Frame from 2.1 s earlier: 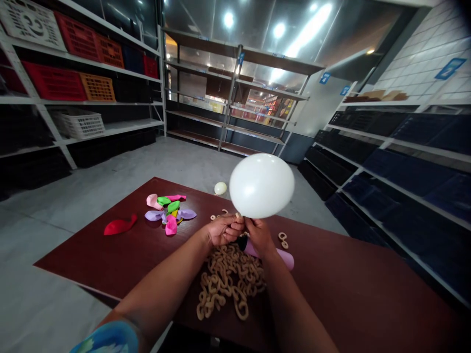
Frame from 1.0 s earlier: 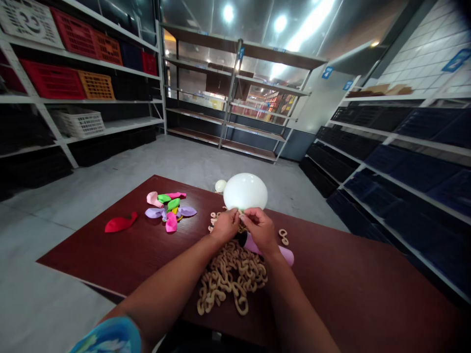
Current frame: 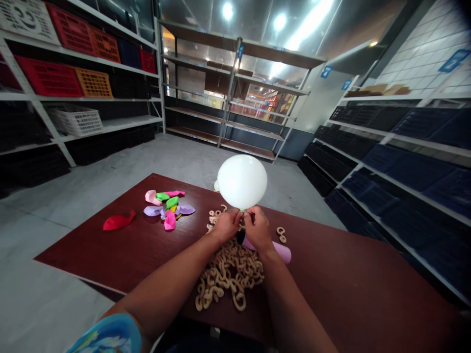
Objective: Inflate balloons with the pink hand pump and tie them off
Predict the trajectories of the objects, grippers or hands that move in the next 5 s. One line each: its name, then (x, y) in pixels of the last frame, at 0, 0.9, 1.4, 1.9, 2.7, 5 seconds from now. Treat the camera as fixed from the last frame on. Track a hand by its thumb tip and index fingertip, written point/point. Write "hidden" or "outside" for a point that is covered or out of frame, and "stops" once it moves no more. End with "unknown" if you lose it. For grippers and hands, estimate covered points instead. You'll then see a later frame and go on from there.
white balloon: (242, 181) (242, 182) (244, 181) (242, 184) (233, 191) hidden
left hand: (241, 213)/(240, 221) (238, 211)/(237, 219) (239, 212)/(237, 219) (241, 211)/(239, 220) (251, 223)/(245, 232) unknown

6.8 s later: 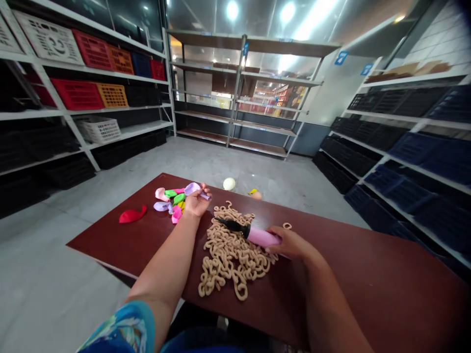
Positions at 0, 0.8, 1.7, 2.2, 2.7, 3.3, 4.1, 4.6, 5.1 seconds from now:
lavender balloon: (194, 189) (200, 194) (201, 201) (204, 199) (203, 203) (199, 203) (186, 185) (175, 184) (180, 185)
pink hand pump: (258, 235) (256, 225) (253, 225) (252, 223) (249, 223) (245, 222) (249, 221) stops
left hand: (203, 191)/(202, 186) (207, 189)/(209, 188) (211, 192)/(212, 192) (212, 188)/(216, 192) (212, 188)/(219, 190) (218, 197)/(215, 189) (213, 194)/(207, 195) (205, 190)/(199, 190) (209, 193)/(203, 195)
right hand: (268, 250)/(265, 237) (264, 238)/(262, 225) (260, 237)/(260, 223) (260, 235)/(259, 221) (256, 234)/(256, 218) (256, 238)/(255, 221) (260, 233)/(261, 224) (261, 233)/(260, 223) (263, 236)/(265, 228)

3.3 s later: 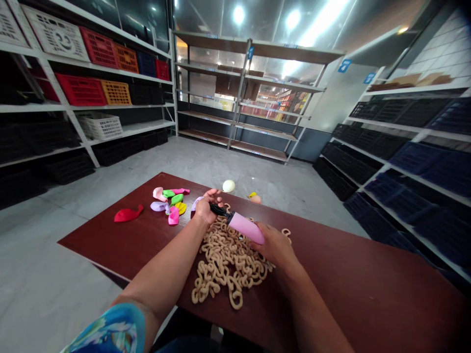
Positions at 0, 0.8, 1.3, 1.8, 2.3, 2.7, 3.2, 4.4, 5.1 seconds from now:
lavender balloon: (197, 204) (184, 185) (173, 184) (178, 185) (167, 184) (176, 186) (175, 182) (161, 182) (181, 181)
pink hand pump: (243, 226) (247, 225) (247, 224) (249, 226) (252, 226) (252, 227) (246, 225) (255, 227) (245, 226)
left hand: (216, 198)/(214, 191) (211, 196)/(205, 196) (204, 192)/(197, 191) (208, 195)/(202, 196) (198, 190)/(192, 191) (206, 195)/(200, 195) (207, 194)/(200, 194) (198, 191)/(192, 191) (217, 197)/(209, 197)
right hand: (254, 242)/(254, 224) (259, 237)/(260, 228) (259, 238)/(258, 228) (261, 240)/(263, 232) (266, 241)/(265, 233) (265, 244)/(265, 235) (259, 241)/(259, 233) (268, 244)/(266, 235) (255, 242)/(257, 232)

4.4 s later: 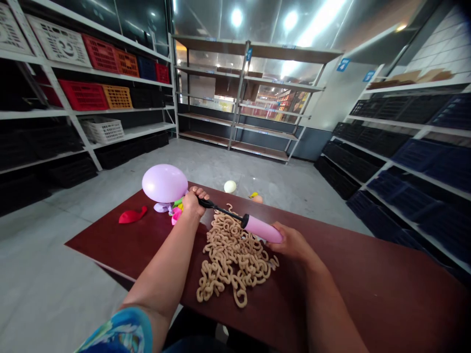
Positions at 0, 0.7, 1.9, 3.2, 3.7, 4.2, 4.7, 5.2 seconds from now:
lavender balloon: (165, 183) (184, 182) (173, 181) (166, 179) (184, 180) (166, 180) (178, 181) (161, 181)
pink hand pump: (258, 227) (248, 225) (250, 224) (261, 228) (248, 226) (260, 228) (247, 226) (261, 229)
left hand: (201, 191)/(195, 192) (219, 197)/(212, 198) (209, 194)/(203, 194) (203, 192)/(197, 193) (219, 198)/(213, 198) (204, 192)/(198, 194) (218, 197)/(212, 198) (204, 192)/(197, 193)
right hand: (271, 243)/(269, 234) (259, 241)/(260, 231) (262, 239)/(262, 232) (272, 243)/(273, 235) (258, 241)/(259, 232) (271, 243)/(272, 236) (257, 242)/(258, 231) (273, 244)/(271, 236)

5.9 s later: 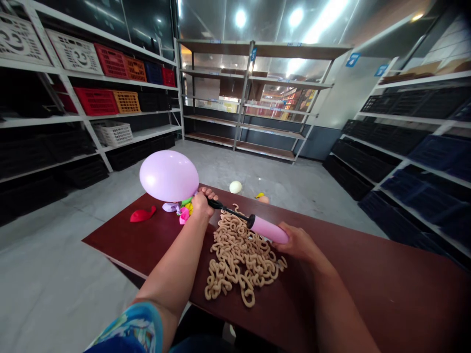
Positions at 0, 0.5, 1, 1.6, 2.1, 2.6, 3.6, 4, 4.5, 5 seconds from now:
lavender balloon: (169, 176) (181, 179) (171, 172) (185, 181) (171, 181) (194, 180) (280, 181) (295, 188) (319, 199) (353, 215)
pink hand pump: (264, 227) (262, 228) (264, 228) (259, 227) (266, 228) (262, 231) (278, 247) stops
left hand: (209, 191)/(204, 191) (221, 196)/(215, 197) (212, 190)/(206, 192) (226, 198)/(220, 198) (215, 193)/(210, 194) (233, 203)/(228, 202) (254, 220)/(250, 218) unknown
right hand: (277, 244)/(276, 235) (275, 243)/(276, 235) (276, 243)/(276, 235) (270, 242)/(271, 233) (277, 245)/(279, 237) (259, 243)/(261, 222) (254, 236)/(255, 220) unknown

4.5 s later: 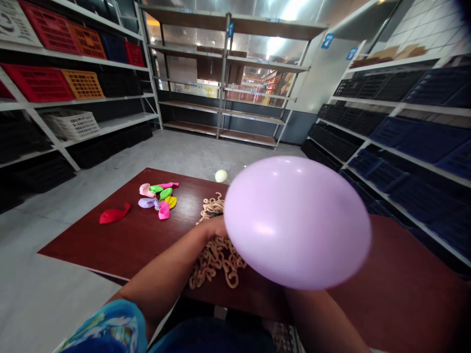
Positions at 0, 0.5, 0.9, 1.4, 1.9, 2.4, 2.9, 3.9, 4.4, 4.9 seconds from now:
lavender balloon: (292, 180) (320, 192) (289, 172) (187, 163) (200, 139) (194, 158) (248, 166) (243, 160) (260, 184) (251, 177)
tan elastic band: hidden hidden hidden hidden hidden (235, 219) (246, 202) (239, 207) (239, 200) (208, 188)

